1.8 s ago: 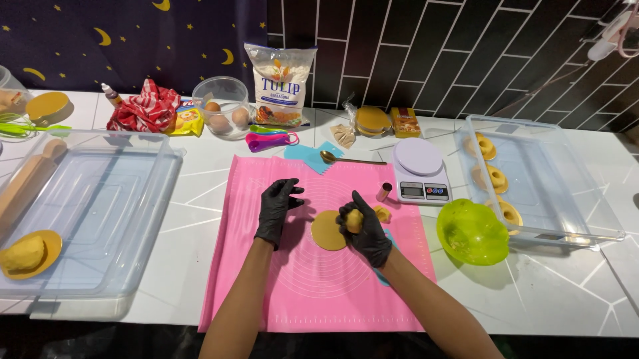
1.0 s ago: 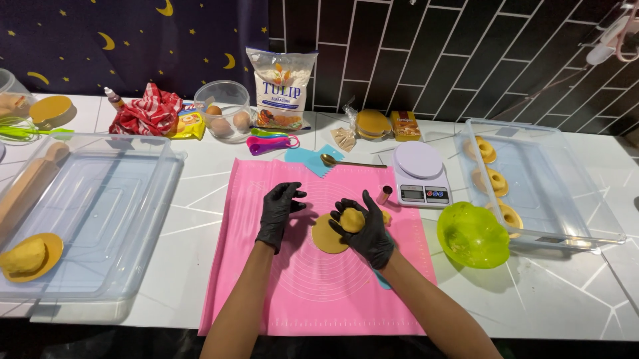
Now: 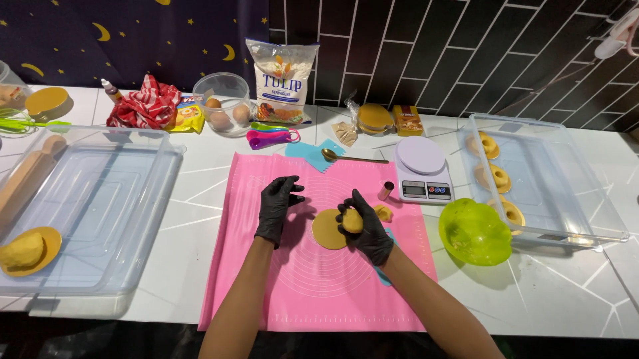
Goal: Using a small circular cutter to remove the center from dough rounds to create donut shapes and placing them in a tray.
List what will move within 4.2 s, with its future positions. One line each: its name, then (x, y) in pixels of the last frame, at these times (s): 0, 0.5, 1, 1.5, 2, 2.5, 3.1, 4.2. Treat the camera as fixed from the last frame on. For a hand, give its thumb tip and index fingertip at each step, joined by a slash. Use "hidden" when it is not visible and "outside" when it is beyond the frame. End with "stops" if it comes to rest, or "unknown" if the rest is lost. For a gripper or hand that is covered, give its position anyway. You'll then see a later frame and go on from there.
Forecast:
yellow dough ball: (352, 221) (345, 213) (361, 221) (345, 204) (361, 224) (357, 209) (343, 211) (352, 212)
right hand: (353, 190)/(346, 204) (349, 201)/(341, 197) (357, 191)/(357, 211) (353, 190)/(337, 192) (360, 191)/(355, 211) (364, 192)/(346, 193) (357, 190)/(339, 192) (358, 193)/(340, 196)

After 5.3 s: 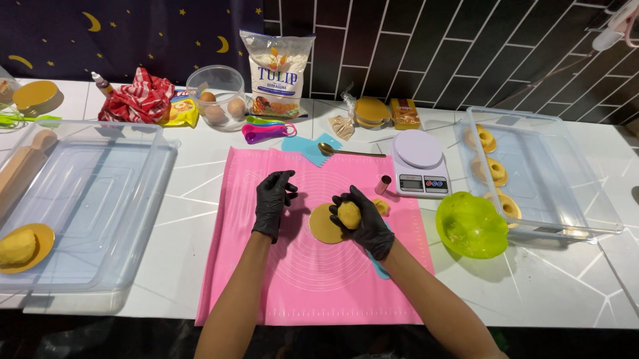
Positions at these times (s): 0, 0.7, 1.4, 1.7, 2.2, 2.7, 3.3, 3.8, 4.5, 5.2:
yellow dough ball: (349, 214) (339, 200) (357, 209) (339, 200) (341, 200) (346, 212) (341, 206) (344, 207) (337, 207) (357, 220)
right hand: (350, 188)/(341, 197) (346, 191)/(340, 185) (362, 181)/(352, 203) (336, 194)/(333, 189) (338, 194)/(335, 184) (350, 183)/(334, 199) (331, 197)/(336, 189) (339, 192)/(334, 190) (329, 206)/(329, 187) (358, 182)/(351, 209)

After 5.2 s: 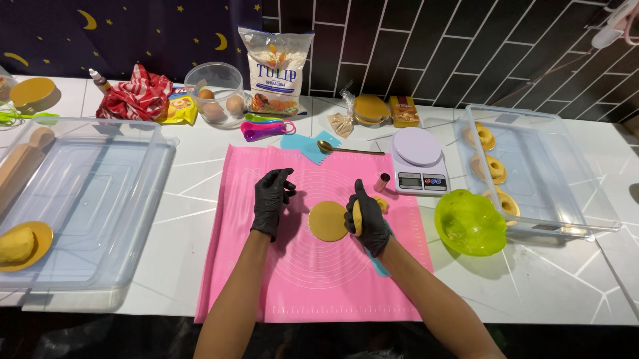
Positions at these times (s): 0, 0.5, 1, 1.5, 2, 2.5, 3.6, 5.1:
yellow dough ball: (356, 217) (350, 215) (348, 208) (336, 199) (336, 203) (336, 202) (328, 194) (339, 201)
left hand: (287, 171)/(289, 170) (288, 170)/(290, 169) (289, 170)/(291, 169) (308, 178)/(307, 173) (340, 210)/(333, 192) (343, 212)/(337, 198) (330, 192)/(325, 187) (317, 184)/(309, 176)
right hand: (358, 180)/(351, 207) (352, 181)/(339, 202) (368, 181)/(344, 197) (337, 192)/(335, 183) (339, 190)/(337, 188) (339, 183)/(335, 175) (323, 202)/(326, 192) (335, 198)/(332, 195)

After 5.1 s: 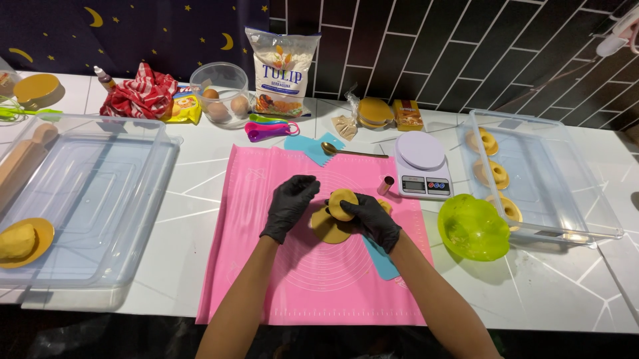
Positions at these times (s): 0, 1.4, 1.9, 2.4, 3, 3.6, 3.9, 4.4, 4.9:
yellow dough ball: (342, 204) (352, 209) (365, 214) (342, 204) (355, 219) (336, 212) stops
left hand: (321, 186)/(313, 178) (302, 176)/(303, 175) (305, 177)/(307, 176) (300, 175)/(303, 174) (315, 181)/(316, 180) (339, 205)/(334, 200) (343, 211)/(336, 202) (341, 210)/(334, 203) (341, 205)/(335, 202)
right hand: (339, 201)/(335, 198) (368, 178)/(342, 195) (375, 178)/(369, 207) (337, 207)/(336, 187) (346, 213)/(353, 190) (334, 209)/(335, 197) (335, 201)/(337, 197) (341, 194)/(339, 197) (337, 202)/(337, 198)

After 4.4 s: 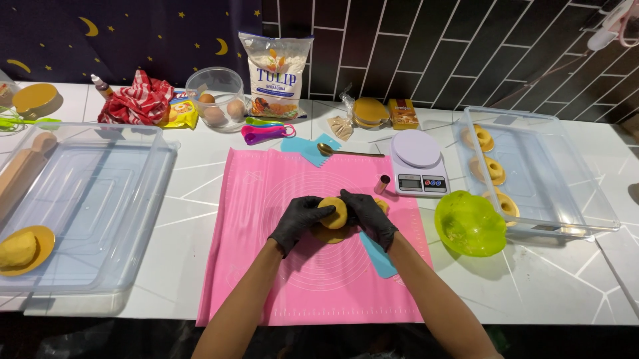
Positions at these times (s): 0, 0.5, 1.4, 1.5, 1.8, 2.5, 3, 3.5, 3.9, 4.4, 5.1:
yellow dough ball: (332, 212) (333, 212) (329, 210) (330, 210) (330, 211) (333, 211) (331, 214) (330, 207) (334, 200) (346, 211) (356, 208)
left hand: (337, 211)/(331, 204) (337, 206)/(331, 202) (334, 208)/(326, 201) (336, 208)/(328, 201) (332, 206)/(327, 202) (335, 209)/(330, 203) (335, 210)/(328, 204) (333, 209)/(327, 199) (321, 193)/(326, 186) (352, 222)/(337, 183) (301, 178)/(300, 175)
right hand: (338, 194)/(336, 198) (334, 202)/(334, 199) (333, 211)/(334, 203) (333, 210)/(335, 201) (331, 212)/(333, 203) (334, 202)/(335, 202) (339, 204)/(336, 207) (331, 210)/(332, 200) (334, 200)/(337, 191) (337, 185)/(327, 190) (365, 180)/(345, 195)

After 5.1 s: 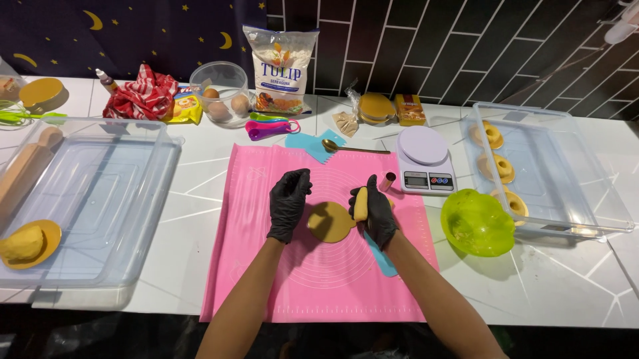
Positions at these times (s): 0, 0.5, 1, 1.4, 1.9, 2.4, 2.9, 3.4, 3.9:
yellow dough ball: (360, 204) (345, 198) (357, 214) (339, 202) (340, 206) (349, 205) (355, 206) (343, 190) (345, 196)
left hand: (306, 174)/(305, 171) (305, 172)/(305, 172) (307, 173)/(307, 175) (306, 172)/(307, 173) (305, 172)/(306, 172) (304, 172)/(306, 172) (304, 172)/(307, 172) (312, 205)/(311, 190) (326, 223)/(318, 195)
right hand: (370, 176)/(350, 192) (353, 183)/(338, 186) (362, 180)/(352, 212) (330, 206)/(330, 191) (355, 180)/(330, 192) (354, 183)/(333, 197) (356, 184)/(347, 196) (352, 182)/(340, 189) (348, 184)/(338, 181)

